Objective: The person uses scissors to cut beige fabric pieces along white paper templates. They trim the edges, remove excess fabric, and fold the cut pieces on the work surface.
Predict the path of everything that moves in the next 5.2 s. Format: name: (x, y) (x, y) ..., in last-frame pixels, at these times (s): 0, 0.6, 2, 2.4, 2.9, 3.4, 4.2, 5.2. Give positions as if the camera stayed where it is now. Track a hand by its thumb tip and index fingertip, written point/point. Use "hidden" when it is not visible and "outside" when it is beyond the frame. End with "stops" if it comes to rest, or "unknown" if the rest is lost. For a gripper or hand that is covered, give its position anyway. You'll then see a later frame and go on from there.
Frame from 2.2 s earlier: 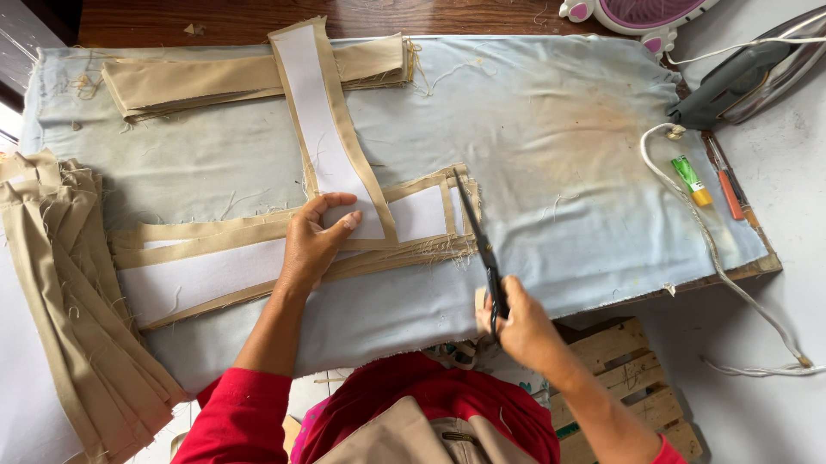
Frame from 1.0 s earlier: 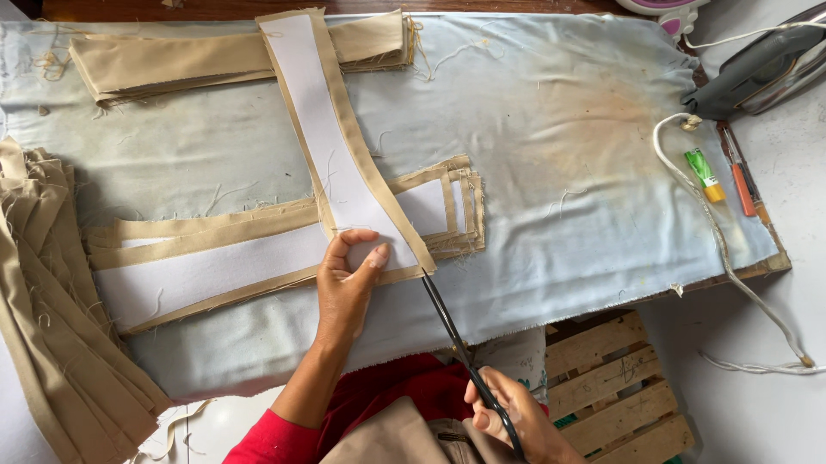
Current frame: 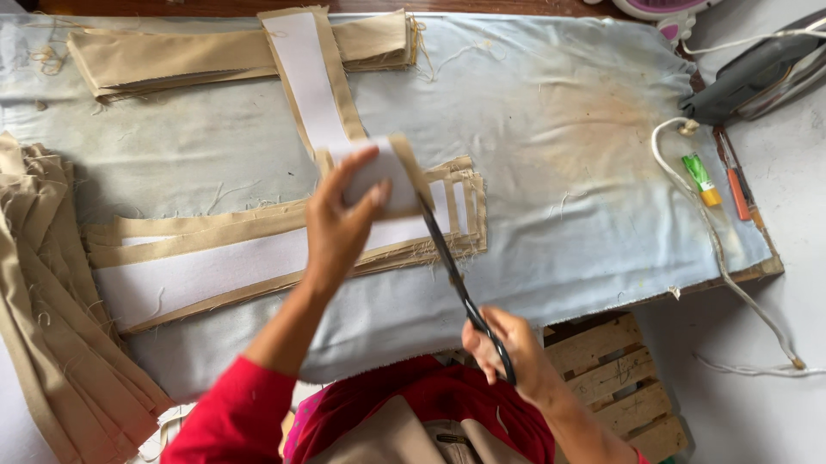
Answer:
black tailor's scissors: (457, 280) (427, 235) (438, 233) (440, 233) (442, 226) (437, 221) (437, 224) (430, 222)
beige fabric strip with white template: (329, 131) (300, 73) (305, 86) (306, 89) (334, 88) (351, 94) (356, 94) (368, 115)
left hand: (385, 186)/(374, 154) (337, 127)/(329, 90) (361, 146)/(357, 106) (371, 155)/(360, 104) (381, 168)/(372, 105) (389, 174)/(377, 106) (386, 165)/(372, 107) (390, 174)/(389, 117)
right hand: (478, 343)/(470, 346) (432, 290)/(437, 293) (432, 284)/(450, 290) (434, 289)/(450, 293) (435, 280)/(455, 291) (434, 278)/(441, 284) (432, 278)/(439, 286) (424, 279)/(434, 287)

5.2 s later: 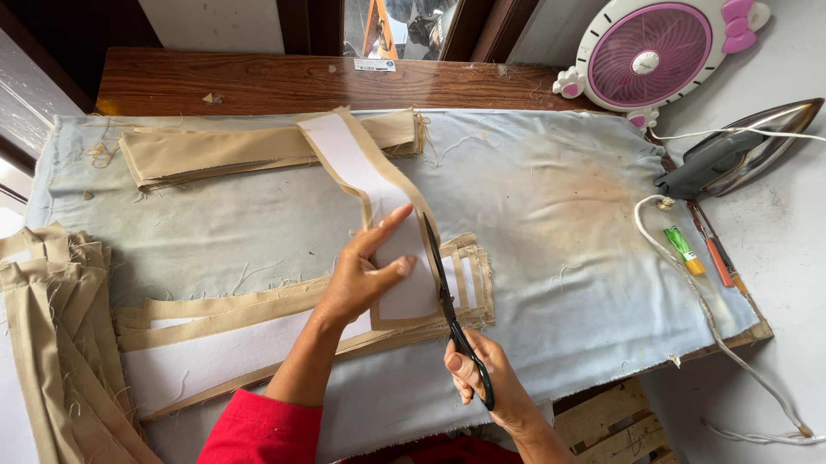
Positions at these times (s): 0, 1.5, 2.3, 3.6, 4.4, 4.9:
black tailor's scissors: (447, 302) (438, 302) (430, 273) (428, 270) (430, 272) (434, 263)
beige fabric strip with white template: (391, 209) (386, 231) (370, 166) (379, 179) (385, 199) (394, 213)
left hand: (411, 260)/(409, 209) (391, 229)/(391, 209) (383, 215)/(378, 152) (394, 216)/(388, 162) (392, 200)/(384, 170) (399, 223)/(385, 152)
right hand: (444, 359)/(451, 364) (432, 353)/(453, 365) (422, 323)/(441, 334) (420, 325)/(428, 328) (419, 320)/(433, 337) (425, 315)/(433, 329)

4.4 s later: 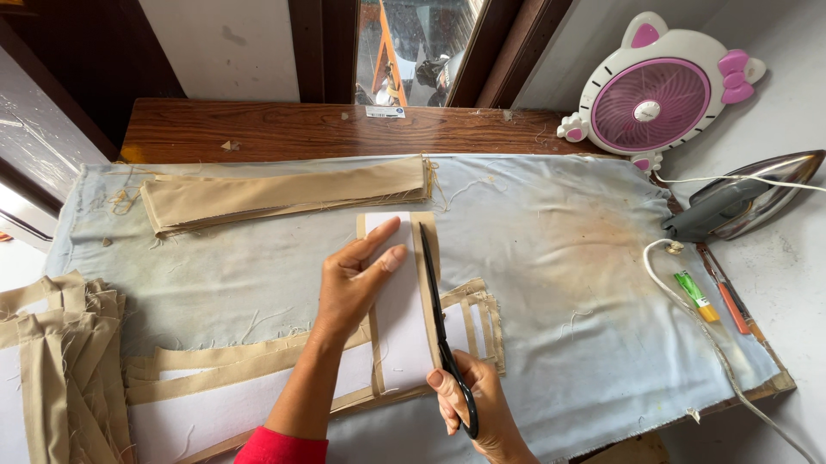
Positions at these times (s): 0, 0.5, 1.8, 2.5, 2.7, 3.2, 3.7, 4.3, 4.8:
black tailor's scissors: (439, 322) (443, 314) (444, 311) (441, 308) (442, 309) (439, 306) (435, 310) (435, 297) (442, 291)
beige fabric strip with white template: (395, 251) (404, 266) (411, 298) (412, 322) (412, 323) (410, 335) (411, 345) (412, 362) (414, 368)
left hand: (402, 253)/(395, 222) (408, 276)/(396, 206) (423, 270)/(401, 213) (410, 282)/(403, 207) (416, 266)/(399, 213) (404, 276)/(397, 207) (398, 252)/(386, 218) (398, 268)/(397, 209) (405, 274)/(409, 217)
right hand: (427, 373)/(442, 391) (434, 369)/(441, 382) (433, 366)/(442, 382) (431, 360)/(448, 376) (431, 362)/(448, 380) (430, 365)/(443, 378) (423, 364)/(442, 382) (422, 351)/(436, 367) (434, 346)/(415, 337)

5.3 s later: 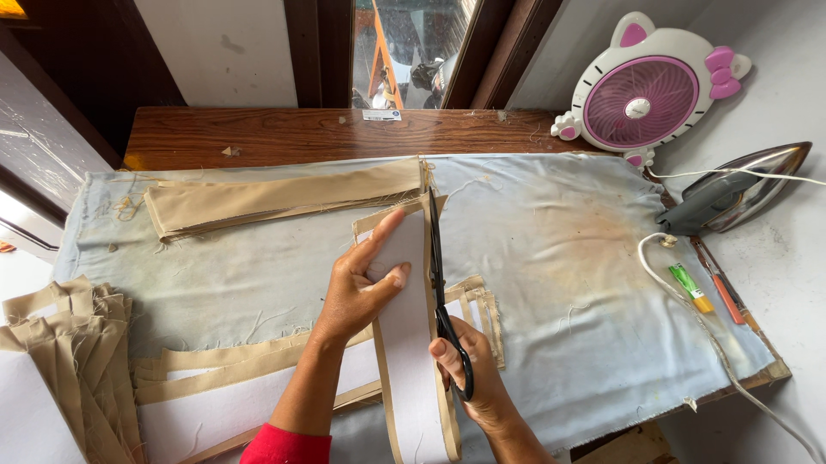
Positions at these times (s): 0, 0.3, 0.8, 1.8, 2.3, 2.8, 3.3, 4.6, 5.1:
black tailor's scissors: (439, 285) (441, 282) (515, 203) (499, 253) (496, 234) (460, 341) (460, 370) (459, 375) (449, 368)
beige fabric strip with white template: (412, 361) (412, 364) (445, 405) (322, 296) (324, 298) (281, 315) (285, 318) (283, 324) (277, 325)
left hand: (400, 271)/(403, 215) (401, 271)/(404, 215) (460, 369)/(435, 270) (435, 312)/(414, 320) (440, 403)/(463, 353) (383, 280)/(392, 277) (400, 307)/(413, 308) (399, 302)/(407, 301) (396, 300)/(398, 299)
right hand: (430, 343)/(443, 355) (429, 335)/(441, 354) (480, 243)/(488, 259) (468, 296)/(470, 306) (469, 286)/(473, 302) (472, 383)/(462, 392) (468, 439)/(470, 438) (458, 438)/(478, 446) (447, 427)/(465, 439)

